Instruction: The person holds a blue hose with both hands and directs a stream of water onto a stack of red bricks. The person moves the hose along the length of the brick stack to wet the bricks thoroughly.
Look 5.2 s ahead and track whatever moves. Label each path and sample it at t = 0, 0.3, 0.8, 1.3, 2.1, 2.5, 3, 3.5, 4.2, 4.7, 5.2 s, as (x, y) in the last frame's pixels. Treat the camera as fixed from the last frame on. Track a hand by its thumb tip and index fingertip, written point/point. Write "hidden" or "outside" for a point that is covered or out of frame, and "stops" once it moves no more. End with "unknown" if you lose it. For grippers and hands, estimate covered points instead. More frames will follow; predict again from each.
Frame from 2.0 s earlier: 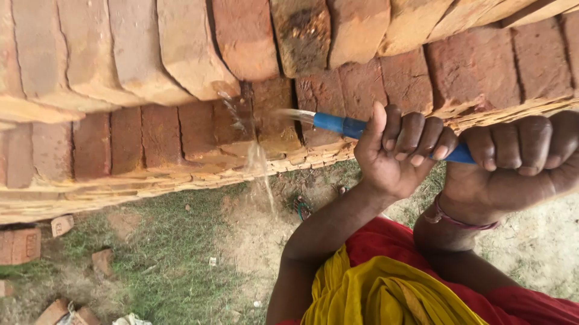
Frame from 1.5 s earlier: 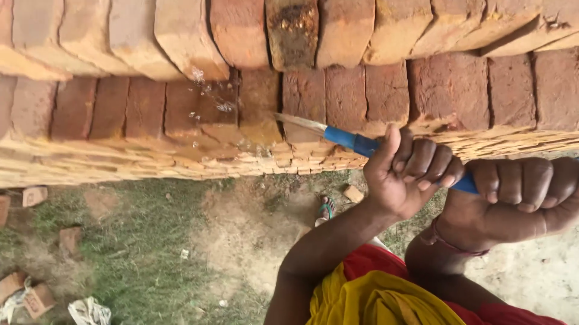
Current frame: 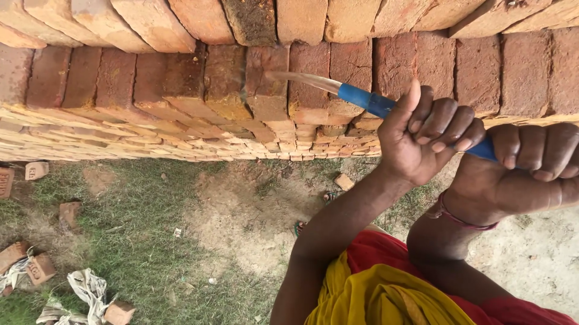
blue hose: (484, 149) (488, 149) (487, 149) (483, 146) (464, 124) (462, 118) (461, 120) (455, 119) (452, 123) (438, 132) (414, 130)
left hand: (411, 81)/(411, 135) (414, 85)/(414, 136) (414, 83)/(415, 136) (411, 80)/(414, 133) (378, 71)/(391, 114) (369, 66)/(385, 107) (371, 68)/(385, 108) (367, 69)/(382, 110) (358, 76)/(377, 117) (355, 81)/(371, 121) (334, 75)/(348, 119)
right hand: outside/(560, 177) outside/(558, 178) outside/(561, 179) outside/(570, 175) outside/(550, 141) outside/(544, 135) outside/(542, 131) outside/(538, 132) (578, 96)/(531, 131) (562, 109)/(511, 147) (540, 113)/(488, 147)

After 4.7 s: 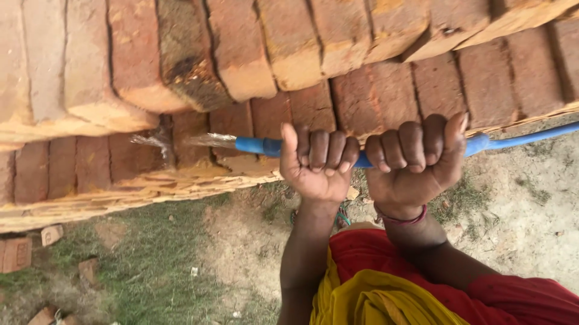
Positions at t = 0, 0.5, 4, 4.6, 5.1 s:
blue hose: (363, 159) (341, 161) (435, 98) (461, 72) (389, 135)
left hand: (281, 127)/(302, 160) (261, 126)/(282, 162) unknown
right hand: (466, 119)/(432, 161) (447, 126)/(411, 165) (334, 84)/(316, 127) (311, 89)/(305, 120) (350, 108)/(342, 125)

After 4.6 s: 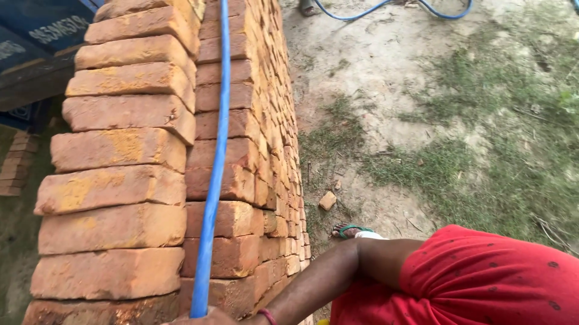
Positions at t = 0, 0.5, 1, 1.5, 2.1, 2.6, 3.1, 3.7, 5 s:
blue hose: (217, 176) (221, 278) outside outside outside outside outside outside outside
right hand: (181, 307)/(207, 319) (202, 286)/(214, 297) (197, 301)/(229, 323) (200, 275)/(225, 301) outside outside outside outside outside

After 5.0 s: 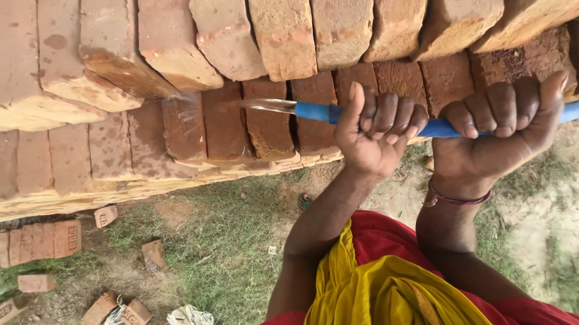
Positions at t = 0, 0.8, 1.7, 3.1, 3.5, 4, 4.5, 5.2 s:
blue hose: (436, 128) (437, 113) (438, 115) (440, 114) (439, 113) (441, 114) stops
left hand: (351, 84)/(365, 131) (347, 76)/(364, 115) (344, 80)/(364, 117) (359, 72)/(371, 113) (361, 70)/(371, 112) (361, 72)/(373, 113) (357, 76)/(372, 115) (354, 80)/(371, 118)
right hand: (564, 87)/(523, 130) (556, 59)/(517, 111) (556, 64)/(517, 114) (547, 66)/(512, 114) (547, 64)/(510, 113) (548, 64)/(511, 115) (548, 65)/(512, 115) (550, 65)/(519, 109)

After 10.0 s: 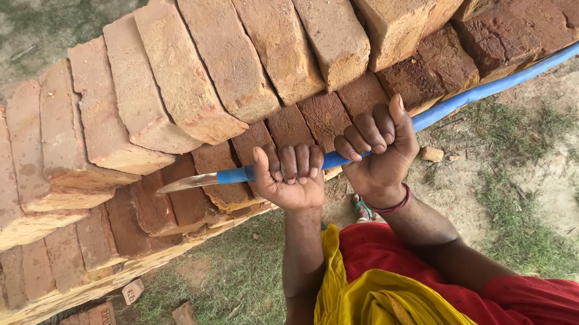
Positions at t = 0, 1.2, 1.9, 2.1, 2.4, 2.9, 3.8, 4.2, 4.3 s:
right hand: (402, 98)/(391, 139) (405, 96)/(393, 140) (403, 98)/(393, 138) (404, 98)/(393, 138) (404, 99)/(394, 139) (407, 100)/(395, 141) (414, 97)/(399, 145) stops

